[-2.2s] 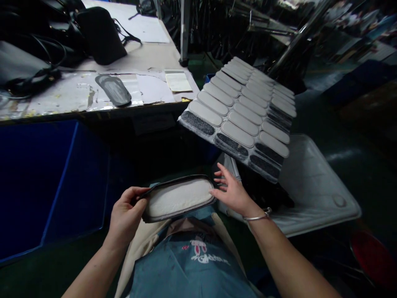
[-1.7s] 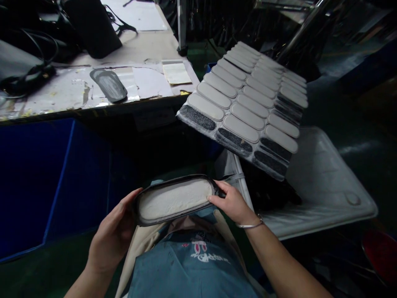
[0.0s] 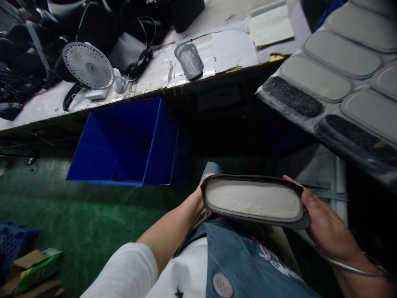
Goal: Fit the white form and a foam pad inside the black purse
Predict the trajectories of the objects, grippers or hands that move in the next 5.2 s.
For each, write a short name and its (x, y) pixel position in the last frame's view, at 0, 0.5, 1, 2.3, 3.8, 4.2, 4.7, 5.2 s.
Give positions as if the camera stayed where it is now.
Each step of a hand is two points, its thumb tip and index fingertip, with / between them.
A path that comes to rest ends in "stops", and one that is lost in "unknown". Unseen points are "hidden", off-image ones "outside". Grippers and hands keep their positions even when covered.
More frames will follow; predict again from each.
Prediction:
black purse with white foam insert: (254, 199) (254, 199) (253, 199) (250, 197) (241, 198) (239, 198) (259, 201) (253, 200)
right hand: (304, 191)/(286, 179) (305, 191)/(286, 179) (311, 198)/(293, 183) (306, 206)/(303, 190) (307, 197)/(285, 183) (306, 197)/(286, 182) (305, 203)/(291, 186) (302, 201)/(291, 194)

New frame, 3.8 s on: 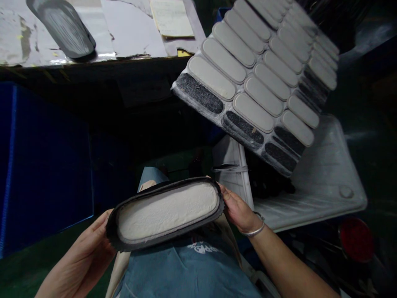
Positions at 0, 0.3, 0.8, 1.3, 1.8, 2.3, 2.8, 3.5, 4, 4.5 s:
black purse with white foam insert: (166, 214) (166, 213) (184, 208) (180, 209) (182, 210) (173, 206) (172, 209) (171, 214) (172, 210) (173, 209)
left hand: (116, 213)/(126, 212) (113, 215)/(124, 211) (111, 218)/(122, 216) (110, 221)/(121, 219) (116, 220)/(124, 210) (123, 222)/(126, 201) (124, 221)/(127, 201) (141, 201)/(155, 187) (145, 196)/(159, 184) (153, 181)/(155, 187)
right hand: (220, 188)/(207, 179) (218, 189)/(206, 178) (220, 192)/(211, 180) (218, 191)/(213, 186) (217, 193)/(209, 180) (220, 192)/(208, 181) (216, 194)/(209, 178) (203, 182)/(191, 172) (202, 178)/(186, 174) (188, 182)/(181, 178)

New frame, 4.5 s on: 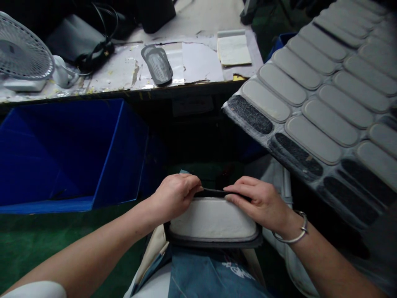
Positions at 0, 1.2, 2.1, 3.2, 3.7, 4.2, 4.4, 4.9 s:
black purse with white foam insert: (213, 219) (215, 220) (221, 221) (220, 219) (220, 221) (213, 222) (213, 224) (204, 221)
left hand: (200, 187)/(199, 193) (199, 206)/(212, 200) (198, 211)/(218, 198) (200, 212)/(228, 199) (200, 213)/(229, 200) (208, 214)/(229, 199) (192, 205)/(205, 186) (171, 207)/(187, 198)
right hand: (231, 197)/(224, 191) (242, 203)/(223, 198) (258, 206)/(240, 198) (265, 210)/(250, 188) (265, 217)/(245, 201) (259, 216)/(237, 200) (260, 212)/(239, 199) (214, 203)/(194, 197)

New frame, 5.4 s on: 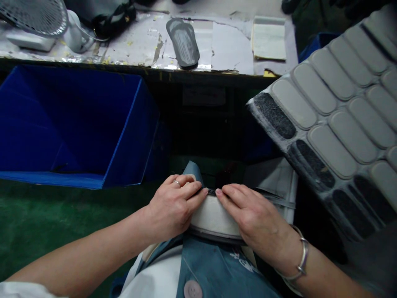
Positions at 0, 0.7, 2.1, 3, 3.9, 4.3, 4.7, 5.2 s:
black purse with white foam insert: (227, 217) (226, 219) (230, 220) (233, 219) (236, 220) (237, 218) (236, 217) (232, 214)
left hand: (192, 205)/(208, 192) (188, 200)/(199, 187) (192, 205)/(204, 195) (193, 203)/(212, 194) (213, 202)/(229, 192) (208, 201)/(233, 197) (211, 241)/(221, 234) (217, 236)/(213, 239)
right hand: (232, 206)/(215, 192) (234, 198)/(212, 184) (222, 207)/(203, 193) (235, 206)/(218, 194) (252, 213)/(236, 195) (254, 210)/(235, 193) (265, 256)/(261, 241) (251, 244)/(252, 246)

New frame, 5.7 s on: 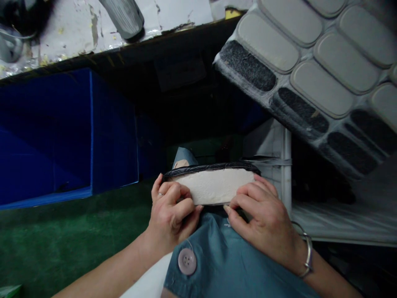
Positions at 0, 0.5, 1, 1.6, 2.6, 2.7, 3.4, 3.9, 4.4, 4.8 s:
left hand: (200, 205)/(192, 216) (198, 211)/(210, 208) (197, 223)/(213, 209) (195, 232)/(219, 215) (194, 219)/(211, 211) (195, 220)/(211, 212) (178, 209)/(176, 211) (178, 206)/(174, 211) (181, 206)/(174, 204) (181, 203)/(160, 178)
right hand: (231, 205)/(235, 212) (232, 203)/(233, 209) (246, 201)/(248, 205) (246, 204)/(268, 181) (234, 199)/(268, 169) (237, 196)/(266, 168) (208, 207)/(216, 213) (205, 204)/(215, 211) (194, 205)/(204, 208) (223, 202)/(239, 210)

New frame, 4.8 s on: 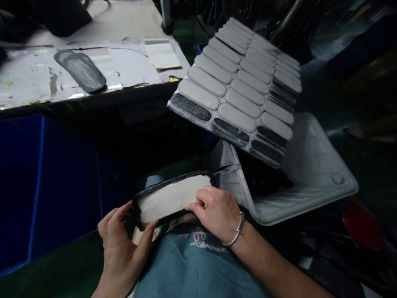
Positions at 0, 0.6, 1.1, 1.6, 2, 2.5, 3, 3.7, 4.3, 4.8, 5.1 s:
right hand: (189, 206)/(202, 208) (210, 170)/(198, 171) (207, 167)/(195, 171) (204, 171)/(196, 172) (205, 170)/(196, 170) (202, 172)/(198, 173) (198, 171)/(191, 174) (223, 184)/(210, 176) (216, 179)/(210, 181) (224, 184)/(213, 178) (213, 191)/(213, 178)

